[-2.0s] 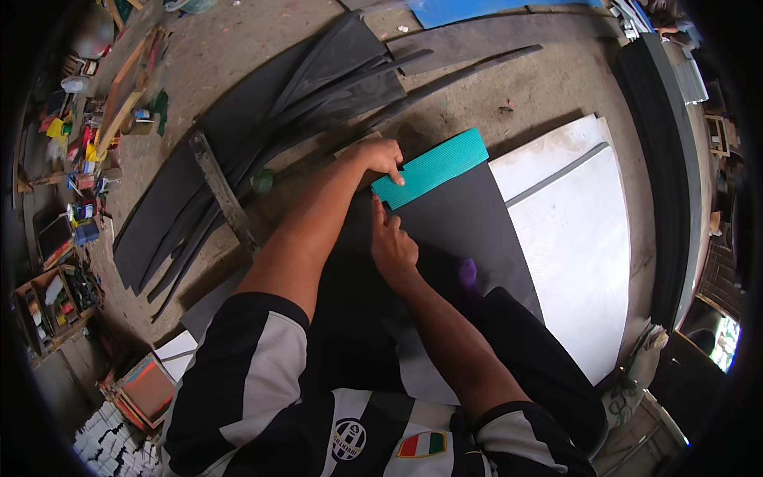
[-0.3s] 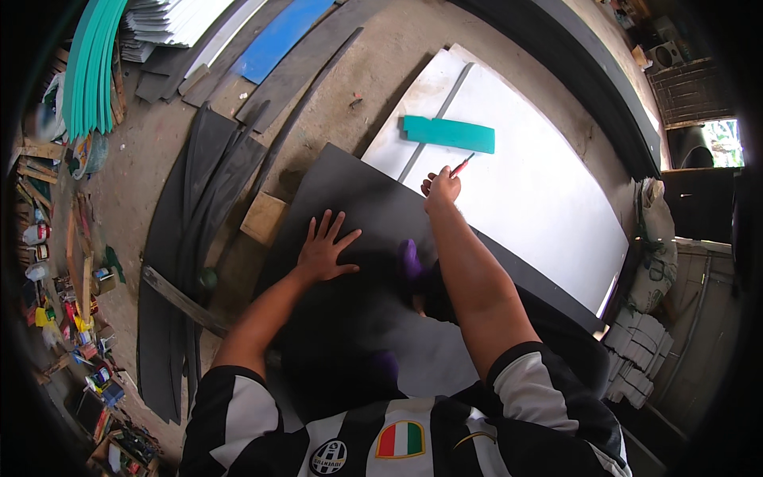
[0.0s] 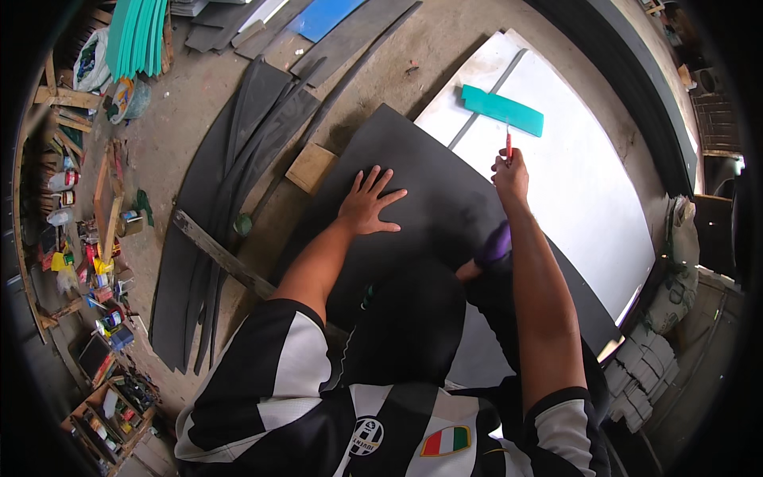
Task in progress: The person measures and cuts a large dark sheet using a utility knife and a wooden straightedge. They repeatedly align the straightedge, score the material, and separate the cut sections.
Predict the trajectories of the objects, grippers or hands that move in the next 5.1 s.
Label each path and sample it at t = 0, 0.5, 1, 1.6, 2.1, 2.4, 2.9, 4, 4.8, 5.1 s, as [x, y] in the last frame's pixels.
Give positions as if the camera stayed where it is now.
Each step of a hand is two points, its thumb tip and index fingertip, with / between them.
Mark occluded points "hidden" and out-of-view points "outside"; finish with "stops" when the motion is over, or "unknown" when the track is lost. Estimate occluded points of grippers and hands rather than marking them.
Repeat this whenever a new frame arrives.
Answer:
red utility knife: [509, 145] [500, 252] [538, 284] [522, 288] [529, 279] [533, 273] [484, 376] [547, 346] [539, 343] [542, 341]
long worn straightedge: [250, 278] [250, 278] [250, 278] [250, 278] [250, 278] [250, 278] [446, 377] [511, 315] [518, 331] [519, 331]
left hand: [396, 229]/[405, 190] [390, 225]/[400, 185] [446, 269]/[482, 234] [460, 312]/[490, 265] [463, 307]/[499, 269] [472, 307]/[506, 267] [415, 382]/[435, 361] [495, 319]/[511, 300] [459, 306]/[479, 291] [462, 311]/[481, 295]
right hand: [497, 158]/[500, 154] [497, 262]/[503, 264] [533, 292]/[539, 296] [522, 296]/[529, 294] [527, 287]/[533, 286] [531, 285]/[535, 284] [484, 384]/[490, 377] [538, 353]/[556, 343] [530, 349]/[545, 342] [534, 349]/[549, 341]

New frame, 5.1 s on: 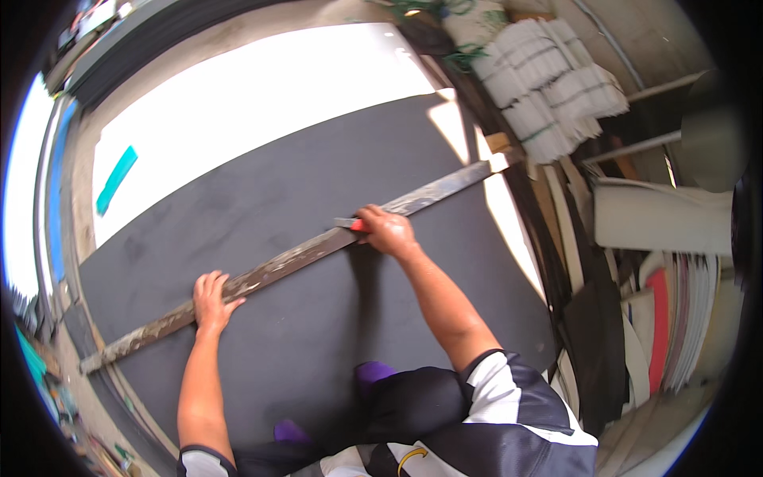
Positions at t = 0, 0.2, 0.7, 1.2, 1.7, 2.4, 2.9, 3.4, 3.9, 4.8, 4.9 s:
red utility knife: [355, 224] [372, 220] [384, 207] [384, 210] [365, 211] [366, 222] [366, 222] [367, 219] [326, 206] [264, 236] [266, 239]
long worn straightedge: [310, 250] [259, 266] [244, 263] [244, 266] [304, 238] [313, 242] [314, 243] [310, 243] [275, 259] [253, 277] [255, 279]
left hand: [240, 303]/[225, 276] [251, 287]/[234, 258] [251, 276]/[231, 249] [249, 278]/[230, 253] [235, 287]/[220, 261] [230, 294]/[216, 266] unknown
right hand: [363, 239]/[362, 214] [376, 234]/[373, 208] [390, 224]/[385, 197] [388, 227]/[384, 199] [370, 227]/[368, 200] [368, 240]/[370, 212] [370, 240]/[370, 212] [370, 238]/[372, 210] [327, 211]/[339, 206] [265, 242]/[278, 232] [266, 244]/[278, 234]

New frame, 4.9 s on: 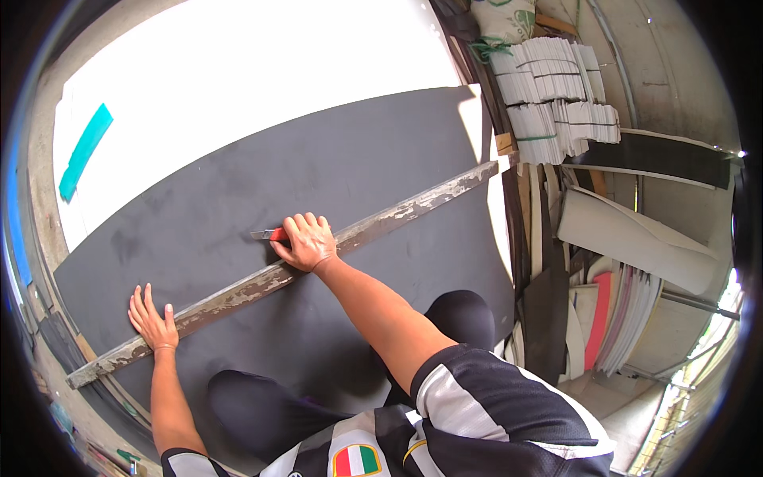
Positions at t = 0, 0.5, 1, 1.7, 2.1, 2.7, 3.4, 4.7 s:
red utility knife: [275, 235] [280, 250] [284, 249] [229, 260] [229, 254] [230, 253] [229, 250] [169, 263]
long worn straightedge: [268, 279] [264, 294] [264, 294] [264, 294] [264, 294] [182, 330] [182, 326] [183, 313]
left hand: [166, 305]/[144, 284] [172, 318]/[151, 296] [174, 314]/[153, 292] [196, 299]/[173, 278] [112, 335]/[110, 367] [103, 364]/[115, 372] [97, 357]/[114, 372] [95, 345]/[117, 354]
right hand: [276, 241]/[289, 228] [282, 255]/[295, 246] [288, 255]/[297, 242] [227, 265]/[239, 255] [227, 261]/[237, 254] [227, 261]/[237, 253] [228, 259]/[240, 253] [175, 275]/[173, 265]

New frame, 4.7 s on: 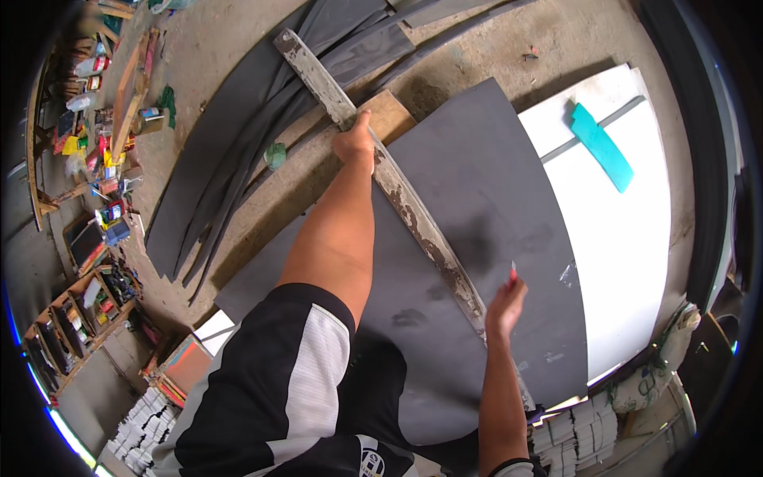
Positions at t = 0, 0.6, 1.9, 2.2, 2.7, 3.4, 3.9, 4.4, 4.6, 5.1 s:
red utility knife: [513, 275] [400, 162] [454, 268] [478, 315] [504, 372] [510, 371] [505, 365] stops
long worn straightedge: [422, 227] [408, 198] [405, 241] [395, 258] [370, 275] [438, 310] stops
left hand: [369, 109]/[354, 135] [377, 112]/[361, 140] [355, 100]/[338, 119] [346, 89]/[330, 98] [309, 62]/[299, 72] [501, 311]/[508, 285] [495, 298]/[507, 277] unknown
right hand: [505, 284]/[509, 276] [412, 187]/[415, 180] [462, 292]/[466, 285] [484, 337]/[488, 332] [511, 386]/[514, 380] [514, 383]/[516, 379] [504, 378]/[509, 371] [501, 375]/[507, 366] [501, 376]/[507, 366] [502, 385]/[509, 372]

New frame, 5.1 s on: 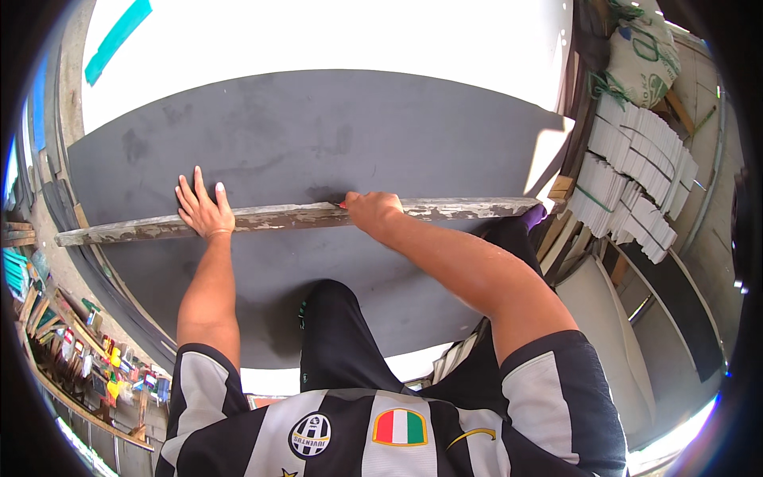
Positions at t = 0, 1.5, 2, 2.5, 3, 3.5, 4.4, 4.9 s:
red utility knife: [342, 205] [588, 190] [360, 181] [346, 177] [338, 188] [222, 212] [111, 207] [98, 213]
long worn straightedge: [292, 216] [292, 216] [310, 206] [304, 205] [295, 195] [149, 253] stops
left hand: [219, 182]/[196, 167] [192, 191]/[175, 174] [220, 181]/[199, 164] [226, 177]/[201, 162] [238, 186]/[206, 168] [182, 205]/[176, 190] [112, 206]/[103, 207] [99, 210]/[107, 207]
right hand: [375, 226]/[366, 204] [587, 193]/[586, 190] [371, 190]/[378, 188] [358, 184]/[364, 183] [352, 195]/[360, 193] [242, 225]/[246, 211] [118, 214]/[122, 203] [108, 213]/[105, 204]

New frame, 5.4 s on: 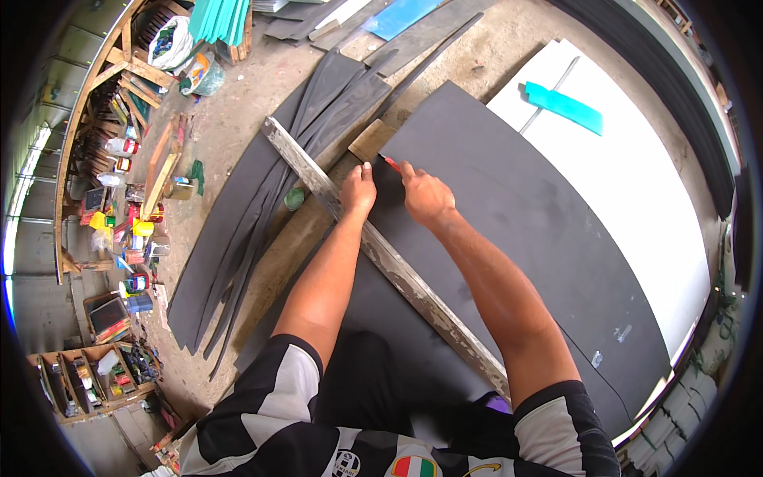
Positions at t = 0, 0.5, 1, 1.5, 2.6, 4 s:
red utility knife: [392, 163] [391, 164] [447, 208] [409, 175] [533, 280] [576, 341]
large dark gray sheet: [444, 280] [444, 280] [444, 280] [444, 280] [462, 298] [486, 320]
left hand: [367, 161]/[364, 172] [364, 160]/[365, 170] [366, 160]/[368, 171] [365, 159]/[367, 169] [415, 181]/[388, 174] [461, 258]/[452, 225]
right hand: [414, 188]/[410, 169] [411, 187]/[408, 168] [467, 229]/[462, 208] [437, 203]/[428, 179] [545, 298]/[541, 281] [589, 355]/[585, 343]

